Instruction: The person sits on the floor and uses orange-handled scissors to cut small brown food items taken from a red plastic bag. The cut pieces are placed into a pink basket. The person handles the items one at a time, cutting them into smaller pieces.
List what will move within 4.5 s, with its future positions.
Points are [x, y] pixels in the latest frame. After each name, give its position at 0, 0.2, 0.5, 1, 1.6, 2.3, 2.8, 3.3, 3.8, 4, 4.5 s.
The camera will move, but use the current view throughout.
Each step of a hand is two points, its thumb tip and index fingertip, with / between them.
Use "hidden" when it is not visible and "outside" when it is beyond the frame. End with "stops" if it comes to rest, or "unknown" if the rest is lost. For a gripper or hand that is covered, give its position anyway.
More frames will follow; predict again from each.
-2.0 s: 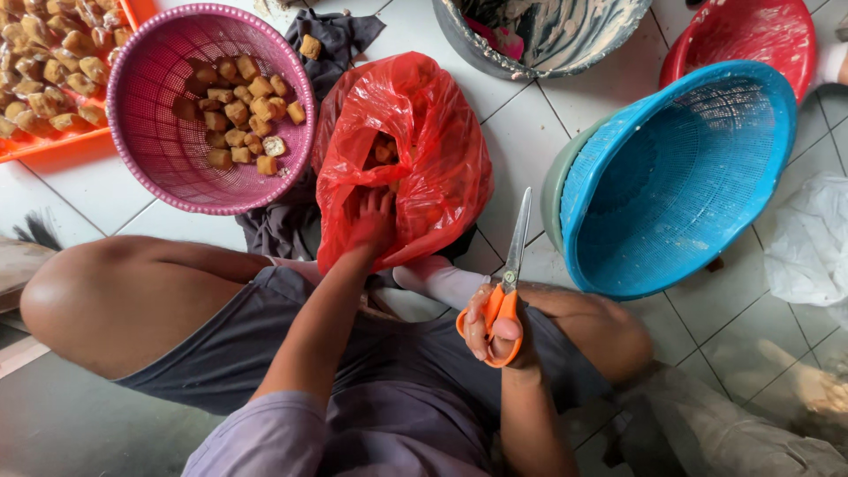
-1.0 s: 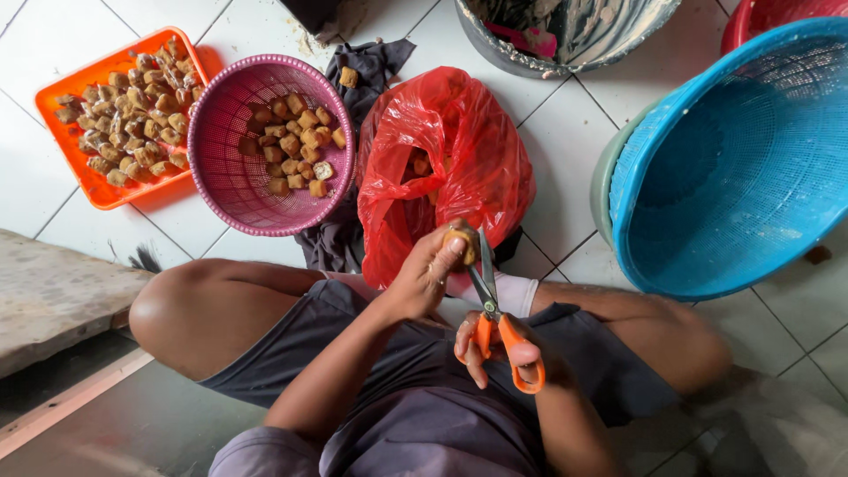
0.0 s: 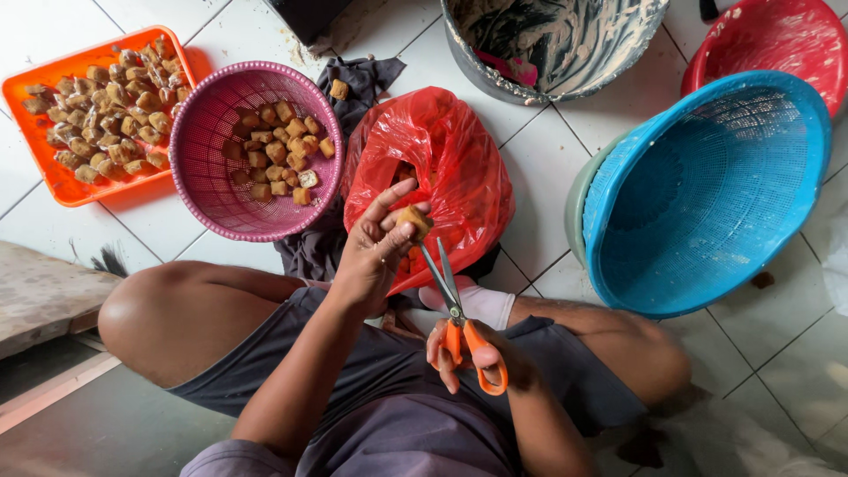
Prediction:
orange-handled scissors: [456, 314] [463, 316] [485, 294] [516, 290] [503, 293] [489, 294] [471, 308] [497, 298] [677, 313] [515, 291] [521, 295]
brown fried tofu cube: [412, 221] [440, 267] [334, 191] hidden hidden hidden hidden hidden hidden hidden hidden
brown fried tofu cube: hidden hidden hidden hidden hidden hidden [426, 239] [412, 251] [381, 193] [443, 207] [480, 191]
left hand: [411, 225]/[411, 183] [440, 278]/[442, 225] [339, 202]/[314, 170] [421, 252]/[417, 234] [438, 254]/[424, 228] [422, 222]/[428, 226] [416, 204]/[447, 198] [407, 219]/[423, 220] [372, 180]/[383, 174] [435, 206]/[449, 189] [465, 196]/[476, 181]
right hand: [483, 354]/[435, 356] [501, 357]/[436, 360] [493, 343]/[462, 336] [528, 337]/[490, 330] [516, 338]/[479, 333] [513, 339]/[464, 335] [501, 350]/[449, 348] [503, 347]/[471, 336] [636, 367]/[600, 325] [499, 333]/[479, 320] [509, 350]/[483, 330]

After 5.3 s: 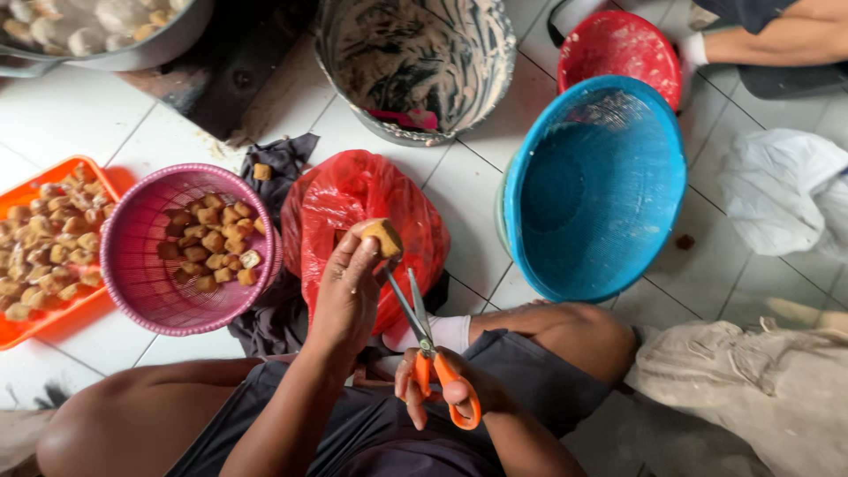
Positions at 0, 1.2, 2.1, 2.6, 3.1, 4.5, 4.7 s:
orange-handled scissors: [427, 346] [422, 301] [424, 297] [410, 308] [388, 337] [415, 303] [406, 309]
left hand: [368, 242]/[379, 226] [228, 261]/[235, 264] [396, 286]/[394, 257] [353, 253]/[362, 257] [330, 258]/[333, 223] [361, 269]/[364, 274] [355, 256]/[373, 256]
right hand: [454, 388]/[404, 387] [430, 343]/[411, 346] [430, 337]/[413, 333] [421, 348]/[396, 352] [424, 366]/[375, 380] [417, 340]/[403, 342] [424, 343]/[391, 349]

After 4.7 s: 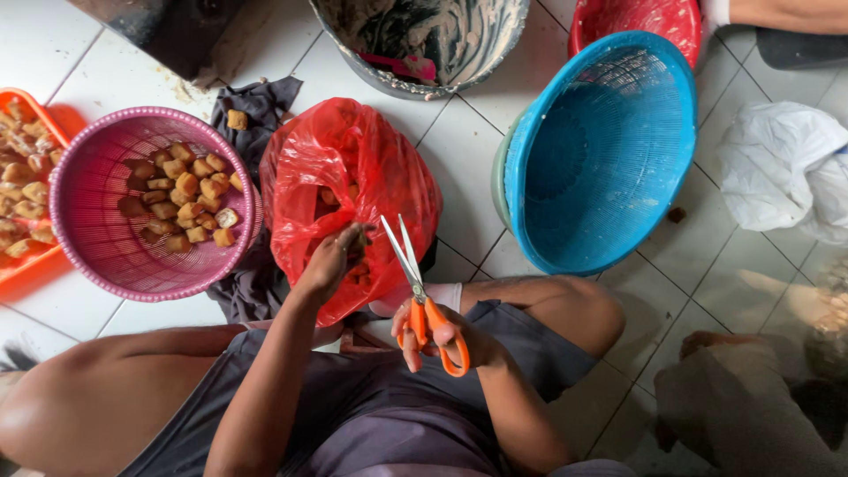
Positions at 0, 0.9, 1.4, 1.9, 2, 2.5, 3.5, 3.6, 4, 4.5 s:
orange-handled scissors: [419, 291] [425, 306] [429, 298] [423, 298] [422, 298] [429, 298] [417, 315] [423, 312] [453, 284] [443, 293]
left hand: [355, 224]/[373, 225] [331, 249]/[323, 213] [364, 249]/[373, 253] [374, 266]/[362, 239] [376, 267]/[366, 242] [369, 257]/[369, 235] [395, 277]/[399, 272] [376, 266]/[382, 261] [317, 252]/[328, 254] [375, 266]/[354, 235]
right hand: [440, 331]/[400, 331] [433, 344]/[416, 344] [436, 342]/[417, 341] [424, 344]/[413, 338] [423, 345]/[414, 339] [431, 340]/[417, 337] [442, 352]/[407, 355] [438, 341]/[411, 347] [468, 330]/[433, 326] [461, 343]/[430, 337]

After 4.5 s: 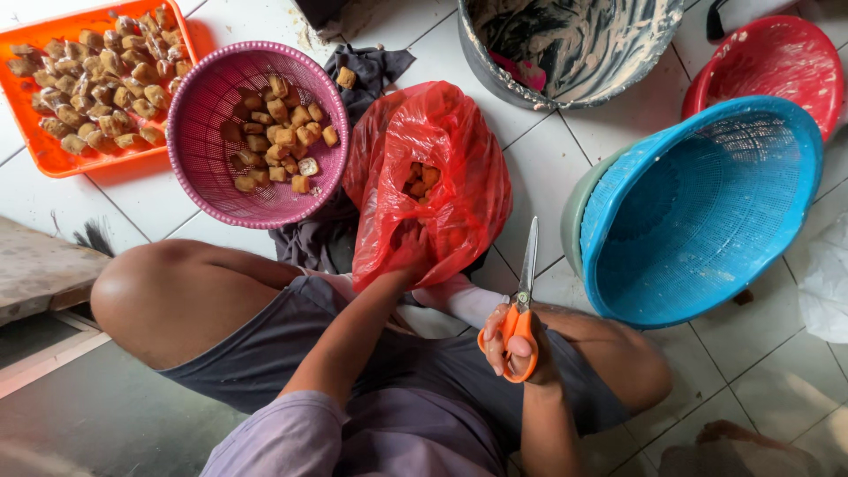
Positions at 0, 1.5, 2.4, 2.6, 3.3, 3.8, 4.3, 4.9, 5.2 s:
orange-handled scissors: [522, 299] [539, 259] [554, 274] [526, 290] [493, 289] [466, 296] [474, 311] [528, 284] [527, 288]
brown fried tofu cube: hidden [470, 247] [466, 270] [437, 211] [400, 227] [387, 191] [451, 244] hidden hidden
brown fried tofu cube: hidden hidden [495, 270] [465, 204] [429, 220] hidden hidden hidden hidden
left hand: [439, 252]/[429, 217] [481, 259]/[490, 255] [487, 268]/[489, 264] [455, 213]/[461, 217] [414, 217]/[420, 217] [367, 186]/[393, 179] [446, 245]/[467, 228] [427, 236]/[435, 244] [425, 246]/[421, 221]
right hand: [530, 352]/[492, 337] [494, 281]/[506, 269] [511, 285]/[508, 276] [531, 341]/[480, 310] [493, 327]/[464, 322] [495, 343]/[441, 330] [505, 362]/[442, 344] [534, 331]/[493, 317] [535, 337]/[495, 323]

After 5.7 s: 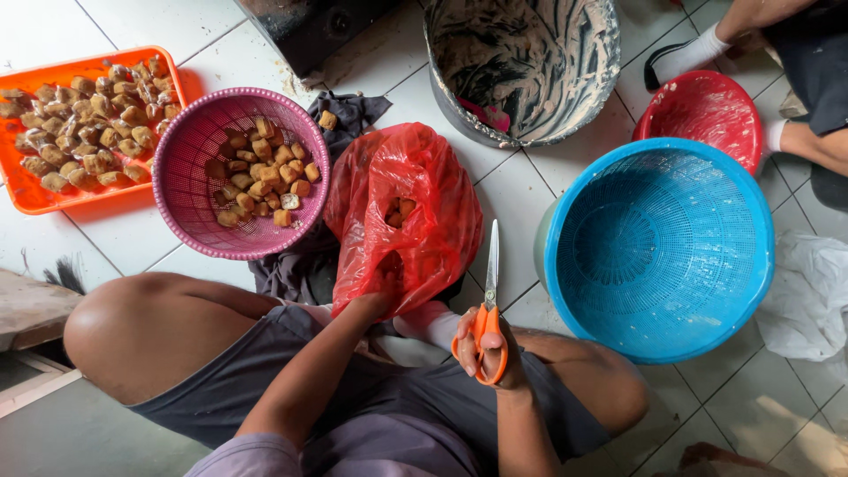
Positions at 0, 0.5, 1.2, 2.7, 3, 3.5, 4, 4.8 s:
orange-handled scissors: [489, 299] [464, 308] [457, 326] [466, 308] [448, 326] [472, 314] [511, 301] [491, 311]
brown fried tofu cube: hidden [412, 272] [433, 232] hidden hidden hidden hidden hidden
brown fried tofu cube: hidden hidden hidden [407, 235] [418, 230] [423, 266] hidden hidden
left hand: [405, 284]/[399, 271] [418, 263]/[424, 263] [425, 240]/[433, 216] [409, 232]/[422, 231] [405, 221]/[438, 225] [413, 255]/[429, 260] [400, 266]/[402, 268] [400, 268]/[407, 257]
right hand: [497, 342]/[464, 335] [482, 354]/[440, 345] [492, 369]/[428, 363] [490, 351]/[439, 347] [476, 365]/[425, 366] [481, 355]/[447, 351] [520, 344]/[480, 337] [503, 350]/[464, 347]

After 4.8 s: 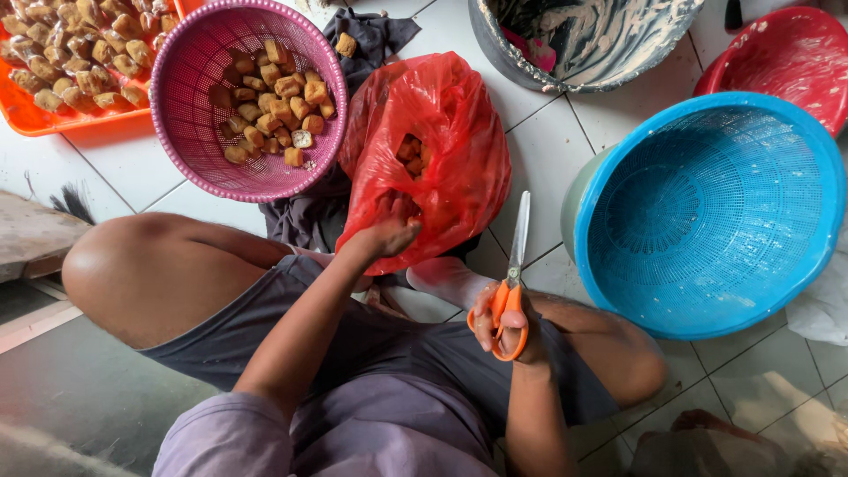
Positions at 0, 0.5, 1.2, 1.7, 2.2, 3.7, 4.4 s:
orange-handled scissors: [513, 277] [475, 302] [513, 275] [529, 281] [494, 286] [526, 286] [503, 286]
left hand: [414, 218]/[422, 206] [434, 206]/[449, 179] [275, 159]/[258, 141] [428, 216]/[416, 191] [434, 204]/[435, 202] [420, 213]/[418, 210] [427, 233]/[433, 216]
right hand: [524, 321]/[479, 310] [509, 347]/[445, 336] [522, 320]/[484, 312] [534, 327]/[494, 316] [517, 334]/[463, 323] [535, 333]/[493, 323] [514, 332]/[472, 323]

